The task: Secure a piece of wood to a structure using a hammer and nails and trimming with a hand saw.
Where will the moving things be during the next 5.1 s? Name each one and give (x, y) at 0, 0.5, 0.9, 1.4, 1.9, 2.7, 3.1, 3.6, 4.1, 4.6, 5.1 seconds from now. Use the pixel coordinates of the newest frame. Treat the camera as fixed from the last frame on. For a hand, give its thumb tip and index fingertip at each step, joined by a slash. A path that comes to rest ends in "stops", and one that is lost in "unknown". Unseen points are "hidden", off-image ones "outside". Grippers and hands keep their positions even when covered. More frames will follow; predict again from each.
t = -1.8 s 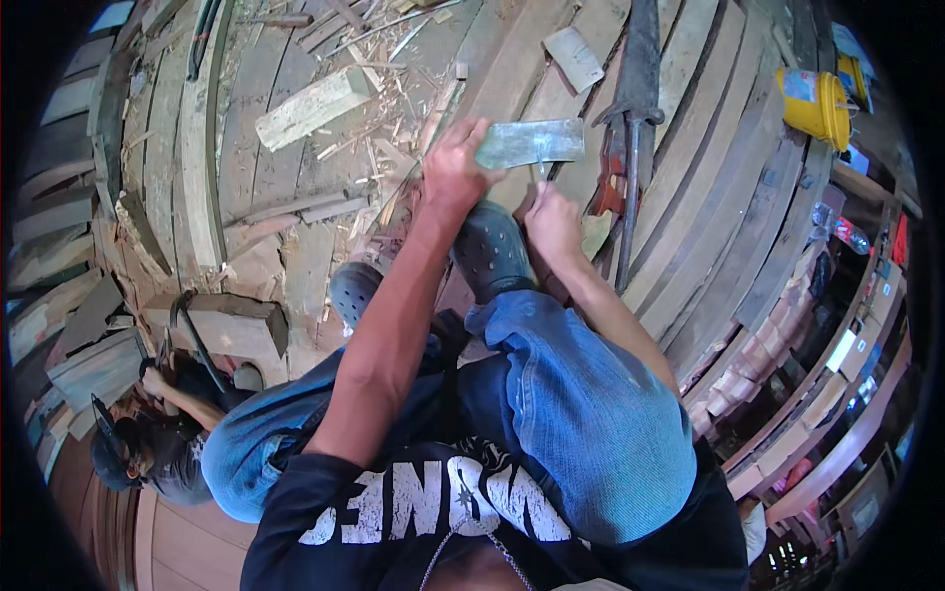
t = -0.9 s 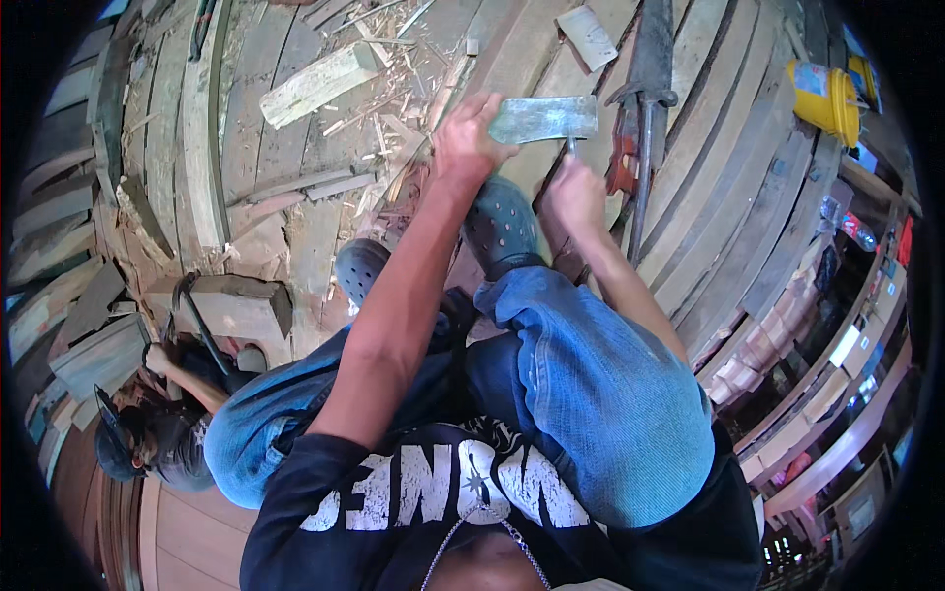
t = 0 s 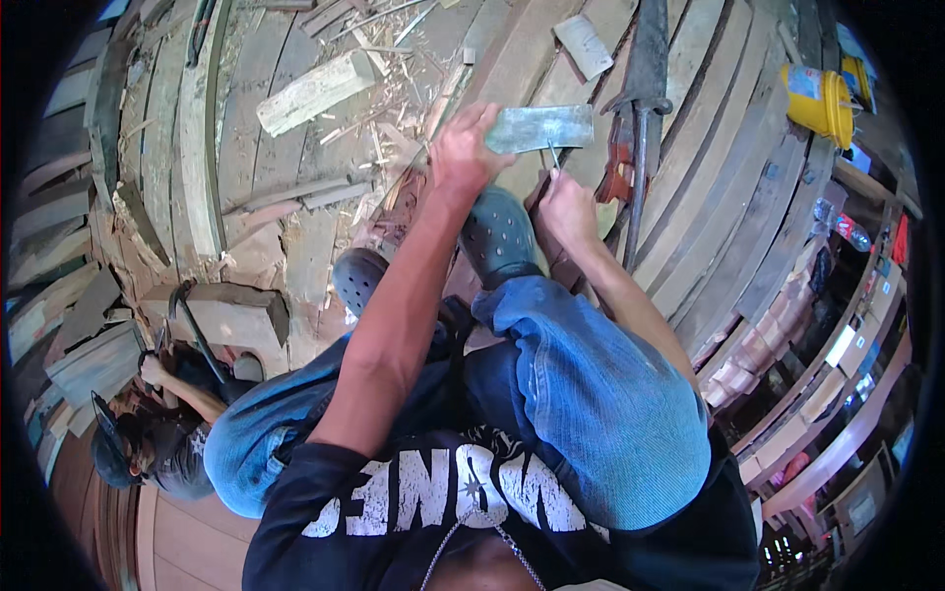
thin metal tool with wooden handle: (555, 160) (564, 155) (559, 165) (572, 159) (573, 156) (563, 146) (555, 148) (572, 140) (583, 145) (587, 151) (558, 144)
right hand: (561, 169)/(562, 179) (564, 171)/(565, 179) (566, 178)/(568, 185) (570, 170)/(572, 182) (576, 171)/(579, 183) (565, 164)/(551, 179) (561, 163)/(540, 178) (583, 158)/(557, 182) (597, 158)/(573, 193) (601, 160)/(579, 202) (562, 160)/(556, 169)

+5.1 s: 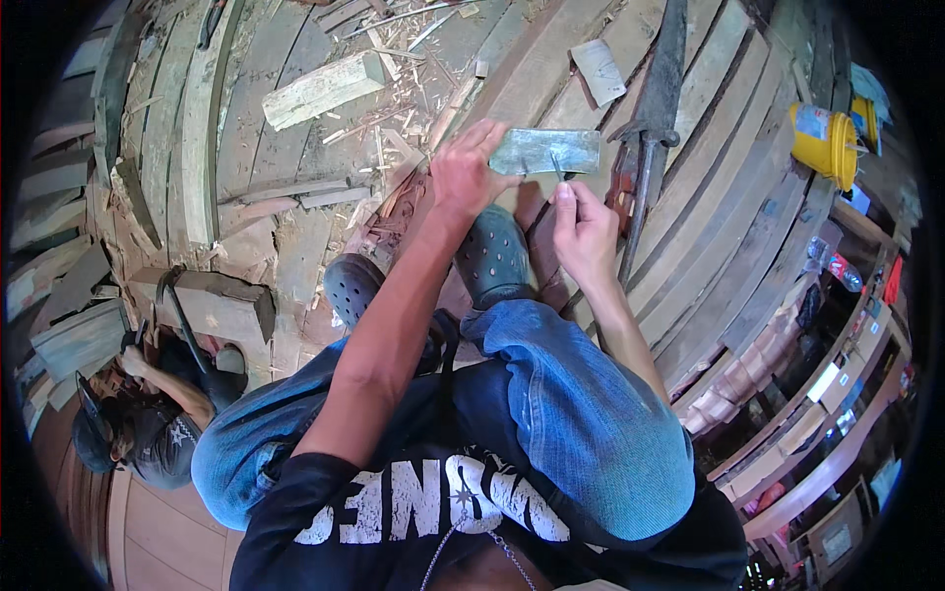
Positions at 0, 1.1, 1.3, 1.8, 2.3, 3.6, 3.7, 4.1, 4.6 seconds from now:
grey rectangular sharpening stone: (543, 151) (551, 154) (551, 155) (537, 155) (538, 155) (551, 153) (548, 152) (567, 124) (567, 124)
thin metal tool with wooden handle: (561, 171) (581, 179) (580, 179) (562, 179) (566, 177) (606, 158) (606, 158) (549, 146) (581, 167)
left hand: (512, 172)/(507, 124) (515, 175)/(510, 125) (515, 173)/(510, 124) (515, 175)/(509, 124) (516, 172)/(508, 125) (510, 173)/(508, 125) (510, 177)/(506, 126) (538, 149)/(521, 115) (566, 191)/(556, 144)
right hand: (564, 188)/(556, 197) (576, 190)/(579, 193) (571, 191)/(577, 189) (574, 187)/(578, 188) (573, 182)/(578, 185) (559, 164)/(609, 165) (563, 162)/(612, 162) (554, 155)/(555, 144) (568, 180)/(593, 159)

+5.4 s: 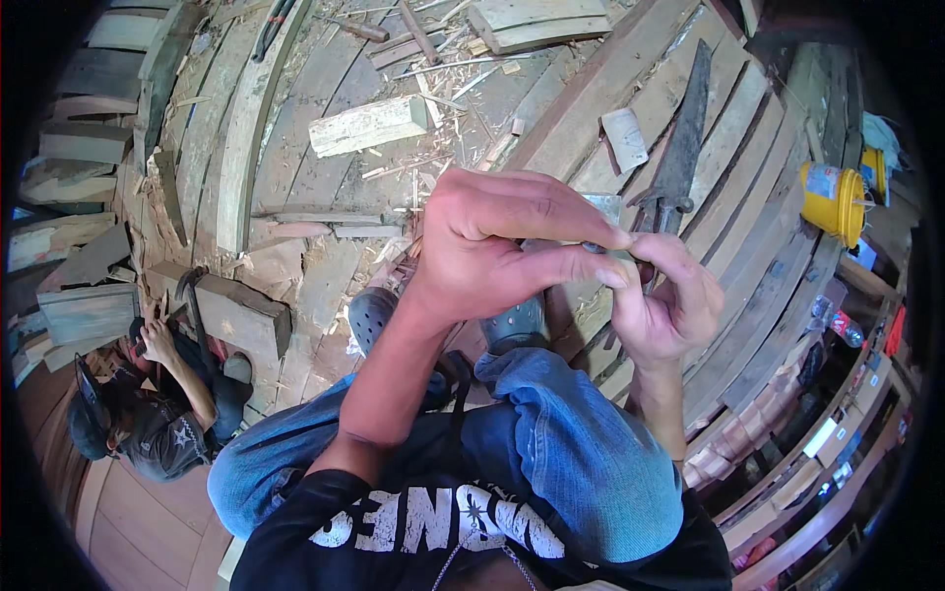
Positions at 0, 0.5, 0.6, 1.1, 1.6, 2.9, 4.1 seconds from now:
grey rectangular sharpening stone: (598, 208) (598, 208) (598, 208) (598, 208) (598, 208) (598, 208) (505, 226)
thin metal tool with wooden handle: (617, 254) (626, 248) (627, 248) (601, 223) (551, 216) (540, 222) (514, 251)
claw hammer: (663, 219) (663, 219) (663, 219) (663, 219) (662, 226) (607, 262) (615, 208)
left hand: (601, 276)/(608, 236) (601, 266)/(602, 227) (600, 267)/(601, 228) (576, 233)/(572, 199) (525, 226)/(522, 218) (513, 228)/(510, 210) (500, 265)/(493, 254)
right hand: (616, 250)/(636, 243) (635, 247)/(659, 239) (635, 248)/(659, 239) (612, 230)/(624, 218) (632, 225)/(666, 222) (596, 261)/(604, 253) (575, 211)/(617, 207)

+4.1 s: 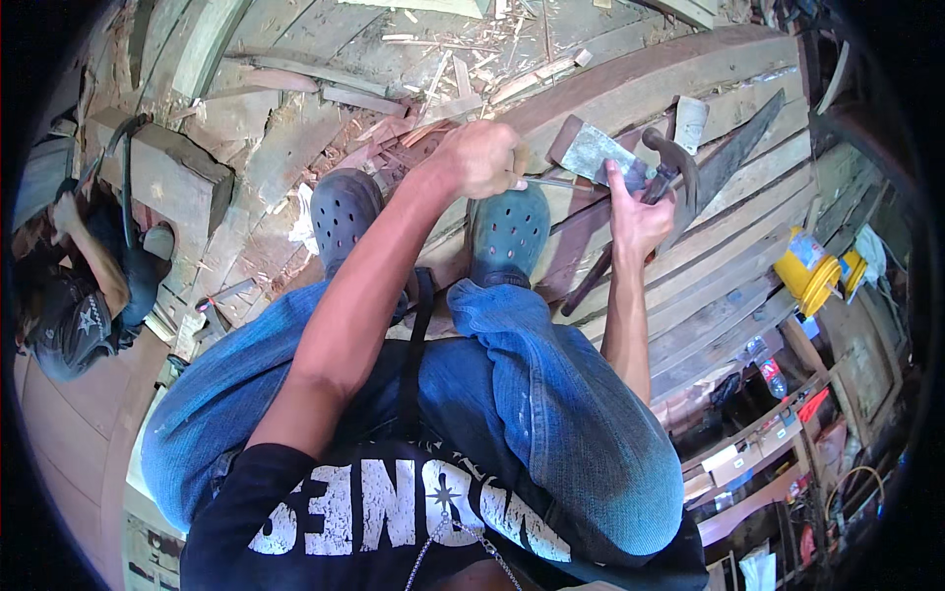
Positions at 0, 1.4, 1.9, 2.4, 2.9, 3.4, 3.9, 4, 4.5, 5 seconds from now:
grey rectangular sharpening stone: (601, 158) (647, 182) (642, 213) (599, 190) (581, 188) (577, 169) (552, 134) (551, 134) (563, 147) (563, 147)
thin metal tool with wooden handle: (537, 179) (520, 194) (522, 194) (516, 185) (511, 181) (510, 175) (507, 177) (509, 176) (528, 152) (525, 146)
claw hammer: (659, 183) (674, 84) (672, 103) (653, 173) (635, 175) (626, 159) (583, 111) (583, 111) (635, 186) (609, 200)
left hand: (517, 189)/(512, 173) (489, 202)/(487, 190) (489, 199)/(489, 189) (484, 196)/(492, 188) (478, 192)/(489, 185) (454, 180)/(486, 180) (467, 186)/(483, 182) (468, 184)/(486, 181) (502, 162)/(502, 156) (498, 153)/(497, 145)
right hand: (614, 166)/(652, 182) (708, 172)/(667, 111) (717, 200)/(655, 117) (605, 206)/(614, 169) (584, 208)/(619, 186) (570, 185)/(605, 167) (543, 161)/(596, 145) (540, 161)/(593, 139) (618, 174)/(623, 156) (592, 193)/(601, 178)

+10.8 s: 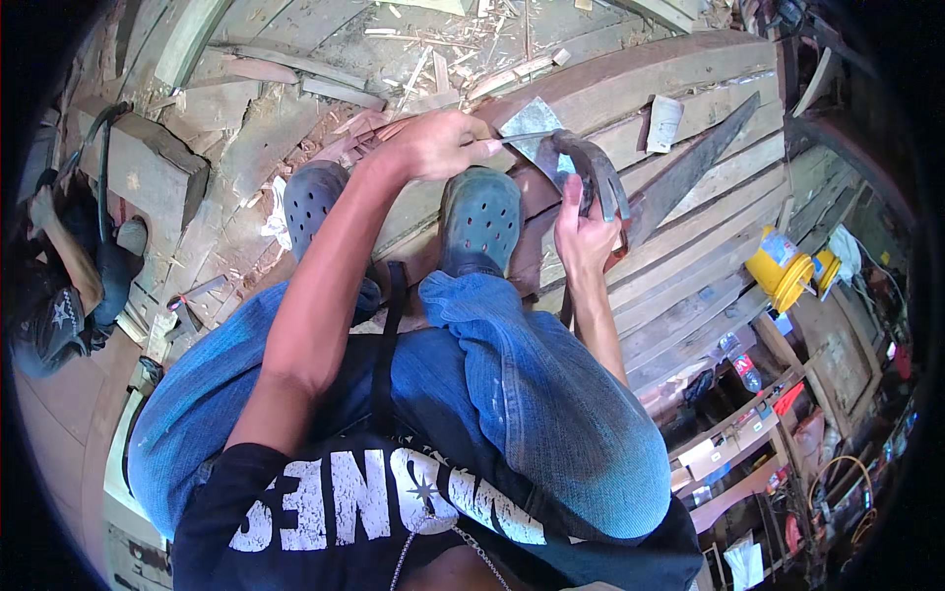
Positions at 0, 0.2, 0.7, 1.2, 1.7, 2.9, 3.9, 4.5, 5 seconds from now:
thin metal tool with wooden handle: (518, 137) (519, 136) (519, 137) (516, 132) (518, 131) (522, 130) (522, 130) (594, 131) (640, 146)
claw hammer: (591, 182) (591, 182) (590, 180) (586, 176) (589, 176) (591, 177) (618, 180) (681, 204) (774, 246)
left hand: (499, 148)/(487, 143) (498, 147)/(487, 140) (496, 146)/(486, 139) (495, 140)/(484, 143) (496, 140)/(483, 139) (500, 139)/(476, 150) (504, 138)/(463, 159) (552, 111)/(486, 161) (567, 88)/(444, 182)
right hand: (574, 175)/(585, 162) (573, 174)/(583, 160) (571, 172)/(581, 159) (567, 170)/(581, 155) (569, 170)/(582, 155) (569, 165)/(583, 150) (608, 169)/(595, 185) (662, 183)/(640, 184) (746, 220)/(728, 170)

